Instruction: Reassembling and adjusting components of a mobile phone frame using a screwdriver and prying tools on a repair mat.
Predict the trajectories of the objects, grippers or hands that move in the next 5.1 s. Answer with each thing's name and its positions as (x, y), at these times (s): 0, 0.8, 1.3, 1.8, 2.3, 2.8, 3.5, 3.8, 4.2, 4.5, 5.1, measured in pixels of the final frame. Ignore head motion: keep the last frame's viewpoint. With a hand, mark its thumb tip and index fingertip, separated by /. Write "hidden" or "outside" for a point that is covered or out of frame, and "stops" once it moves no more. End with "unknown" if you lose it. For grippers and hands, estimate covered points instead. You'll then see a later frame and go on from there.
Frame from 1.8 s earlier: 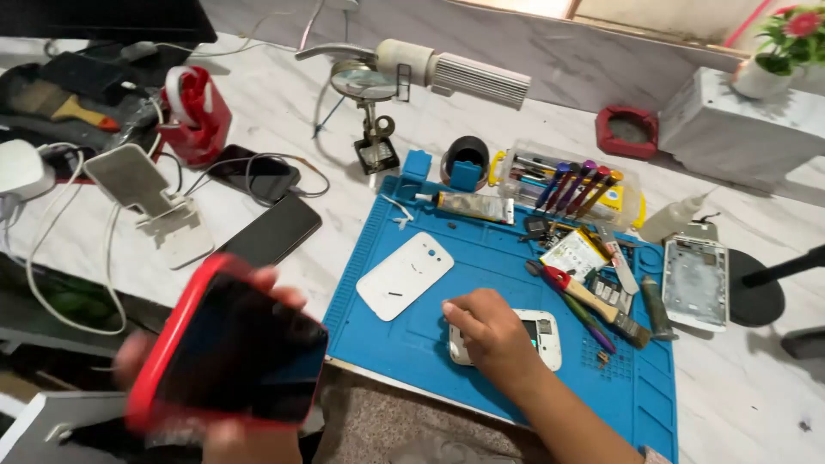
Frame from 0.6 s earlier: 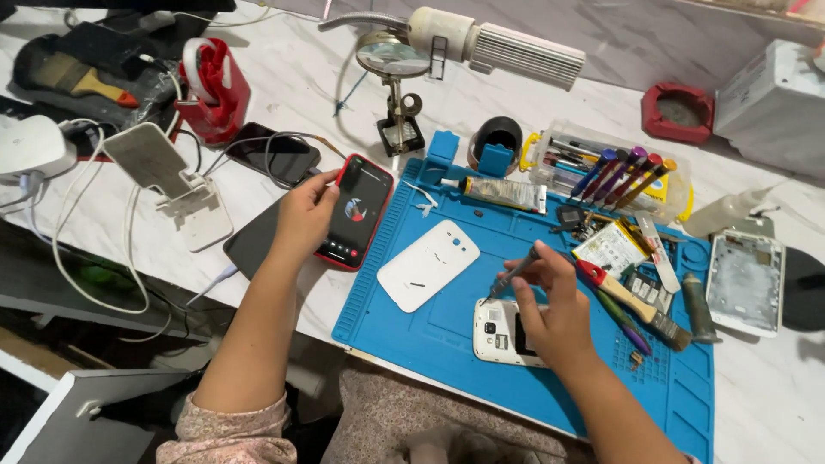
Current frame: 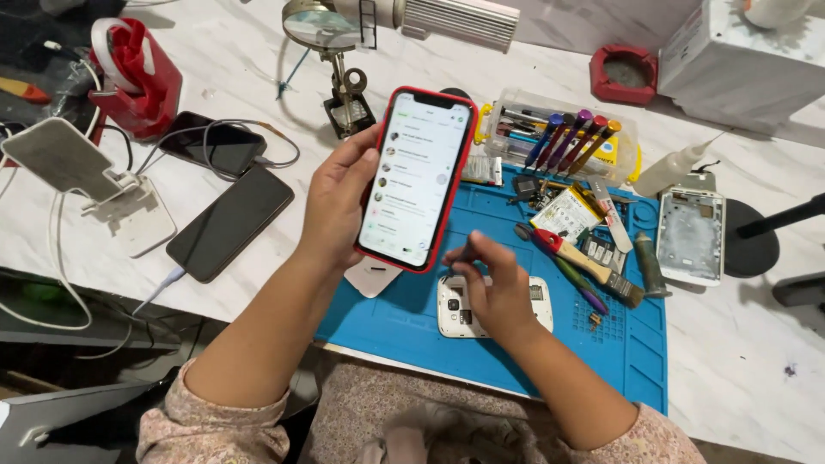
smartphone in red case: (415, 178) (499, 196) (501, 202) (516, 213) (735, 315) (737, 358) stops
grey precision screwdriver: (459, 255) hidden hidden hidden hidden (472, 236) (517, 216) (570, 226) (567, 225) (559, 223) (566, 222)
left hand: (371, 158)/(385, 132) (458, 176)/(468, 143) (457, 182)/(468, 152) (476, 193)/(492, 158) (477, 229)/(500, 217) (471, 259)/(465, 236) (491, 235)/(495, 206) (398, 231)/(407, 242) (391, 235)/(396, 245) (440, 247)/(436, 256) (482, 270)/(474, 276)
right hand: (457, 263)/(473, 234) (494, 259)/(515, 211) (487, 266)/(519, 219) (563, 236)/(531, 215) (783, 348)/(770, 335) (781, 372)/(770, 387) (520, 212)/(514, 212) (580, 218)/(577, 217) (544, 233)/(567, 220) (537, 233)/(559, 216) (544, 231)/(563, 216)

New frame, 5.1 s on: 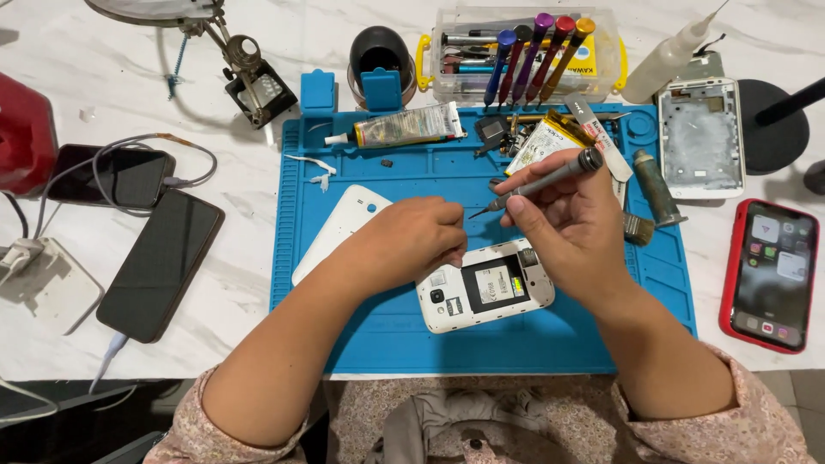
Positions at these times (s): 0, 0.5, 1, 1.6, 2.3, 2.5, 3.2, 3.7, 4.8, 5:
white phone without back cover: (485, 286) (485, 286) (485, 288) (483, 289) (480, 296) (477, 291) (472, 271) (472, 271) (490, 279) (493, 281)
grey precision screwdriver: (539, 184) (539, 184) (491, 244) (475, 259) (474, 269) (471, 263) (482, 221) (482, 239) (611, 238) (603, 300)
left hand: (457, 249)/(449, 259) (455, 250)/(447, 258) (454, 255)/(447, 249) (452, 255)/(445, 249) (452, 257)/(445, 251) (452, 250)/(447, 247) (391, 219)/(390, 216) (365, 215)/(371, 200) (456, 276)/(452, 252) (472, 285)/(451, 254)
right hand: (514, 201)/(534, 176) (511, 199)/(531, 176) (502, 241)/(487, 231) (488, 245)/(485, 240) (482, 264)/(487, 249) (484, 259)/(489, 245) (499, 231)/(495, 222) (494, 242)/(490, 231) (585, 243)/(605, 229) (562, 293)/(595, 287)

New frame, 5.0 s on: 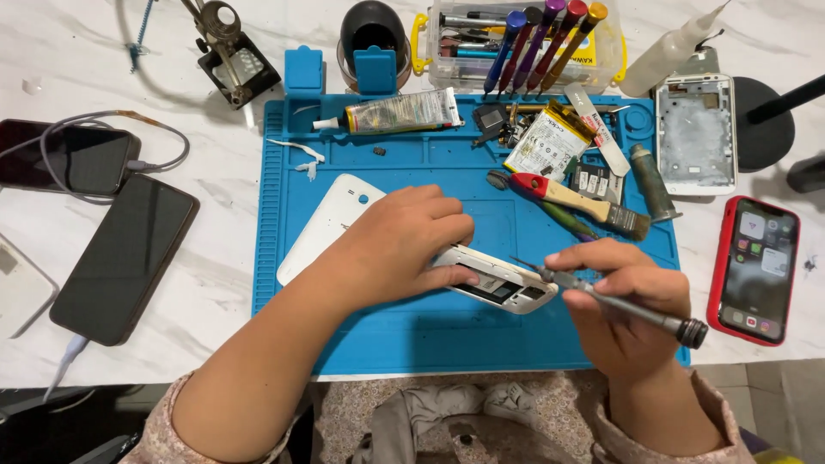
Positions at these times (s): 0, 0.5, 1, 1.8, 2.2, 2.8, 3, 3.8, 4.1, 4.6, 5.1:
grey precision screwdriver: (616, 302) (601, 332) (605, 289) (616, 268) (616, 268) (598, 314) (595, 332) (578, 283) (585, 257) (585, 246) (584, 246)
left hand: (473, 283)/(453, 250) (495, 283)/(455, 253) (498, 269)/(450, 251) (500, 270)/(454, 253) (499, 271)/(457, 251) (496, 265)/(455, 246) (495, 263)/(453, 244) (493, 272)/(453, 255) stops
right hand: (572, 294)/(608, 288) (567, 317)/(592, 321) (557, 271)/(575, 282) (583, 258)/(596, 265) (585, 254)/(595, 266) (559, 296)/(581, 296) (548, 322)/(579, 317) (545, 268)/(556, 285) (551, 246)/(558, 263) (557, 239)/(560, 254) (558, 234)/(564, 251)

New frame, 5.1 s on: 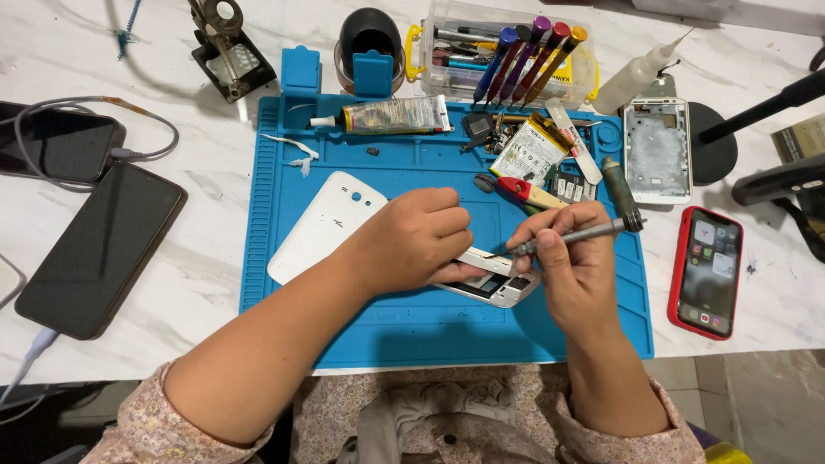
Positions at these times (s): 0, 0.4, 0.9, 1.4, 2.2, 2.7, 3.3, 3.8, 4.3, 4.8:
white phone without back cover: (477, 273) (481, 277) (490, 252) (515, 217) (405, 192) (411, 207) (421, 200) (429, 206) (427, 208) (425, 220)
grey precision screwdriver: (570, 238) (633, 352) (553, 329) (487, 309) (466, 329) (550, 235) (546, 211) (543, 213) (536, 212) (540, 219)
left hand: (491, 266)/(453, 249) (489, 285)/(454, 261) (503, 266)/(466, 286) (485, 236)/(490, 193) (352, 126)/(469, 128) (354, 150)/(472, 123) (397, 157)/(470, 132) (410, 160)/(477, 145) (417, 164)/(477, 144) (443, 194)/(476, 165)
right hand: (549, 226)/(553, 242) (622, 350)/(623, 335) (549, 247)/(558, 236) (558, 274)/(601, 221) (452, 343)/(447, 306) (558, 254)/(579, 267) (529, 202)/(531, 175) (525, 206)/(529, 179) (524, 199)/(522, 182) (525, 198)/(518, 200)

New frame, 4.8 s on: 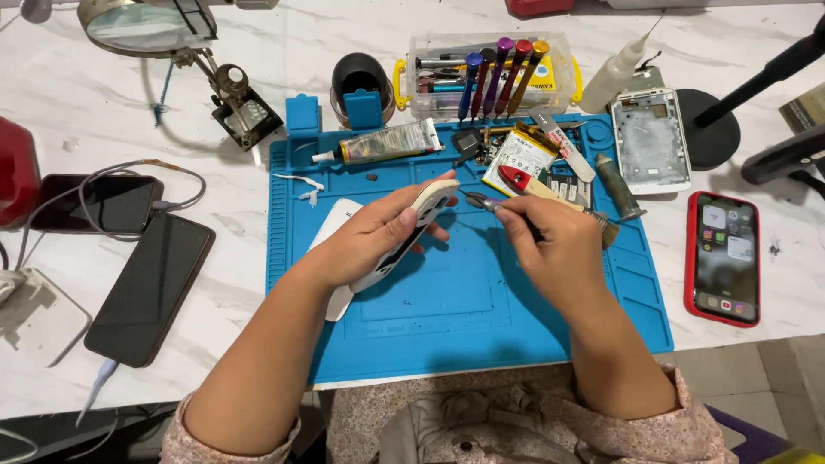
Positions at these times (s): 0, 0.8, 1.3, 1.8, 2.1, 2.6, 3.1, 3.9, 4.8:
grey precision screwdriver: (518, 222) (515, 216) (511, 221) (500, 219) (508, 226) (502, 225) (501, 226) (497, 229) (494, 228)
left hand: (415, 210)/(450, 179) (397, 182)/(444, 184) (402, 182)/(453, 182) (397, 189)/(444, 191) (419, 203)/(450, 187) (425, 206)/(445, 188) (422, 208)/(442, 190) (421, 208)/(439, 188) (417, 199)/(437, 189)
right hand: (502, 204)/(497, 207) (495, 207)/(496, 204) (492, 212)/(494, 207) (491, 212)/(492, 224) (498, 209)/(488, 222) (493, 212)/(490, 221) (481, 236)/(512, 189) (484, 224)/(508, 176) (478, 221)/(474, 208)

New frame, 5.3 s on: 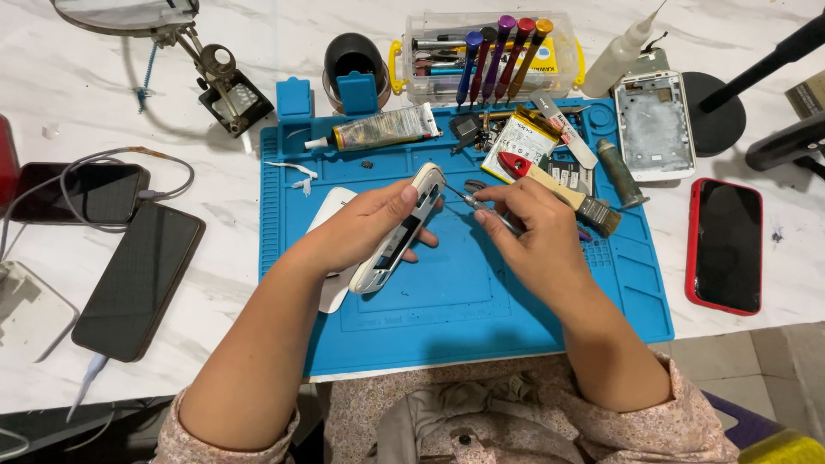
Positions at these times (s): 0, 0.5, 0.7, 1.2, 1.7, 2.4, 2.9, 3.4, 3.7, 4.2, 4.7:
right hand: (478, 208)/(477, 196) (479, 213)/(486, 213) (492, 206)/(486, 229) (495, 206)/(519, 191) (498, 202)/(506, 182) (483, 212)/(507, 166) (486, 216)/(487, 199) (483, 216)/(484, 198) (494, 202)/(488, 192) (482, 219)/(522, 168) (488, 215)/(484, 194)

